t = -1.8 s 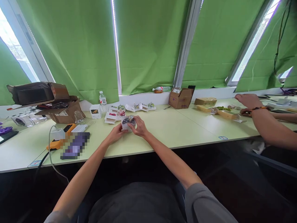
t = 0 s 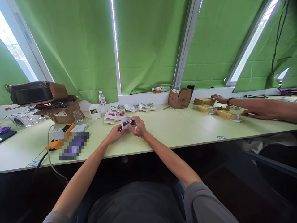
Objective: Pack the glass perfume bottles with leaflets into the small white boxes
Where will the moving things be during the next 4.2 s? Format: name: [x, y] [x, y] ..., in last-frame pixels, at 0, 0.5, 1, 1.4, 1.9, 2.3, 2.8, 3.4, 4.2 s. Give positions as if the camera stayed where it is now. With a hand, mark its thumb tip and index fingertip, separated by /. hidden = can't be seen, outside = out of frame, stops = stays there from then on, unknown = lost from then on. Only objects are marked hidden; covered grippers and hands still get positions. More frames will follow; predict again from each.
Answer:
right hand: [129, 125]/[129, 120] [129, 125]/[128, 120] [129, 125]/[128, 122] [129, 125]/[128, 123] [130, 124]/[128, 125] [130, 125]/[128, 125] [129, 125]/[128, 127] [129, 125]/[129, 127] [129, 125]/[130, 128]

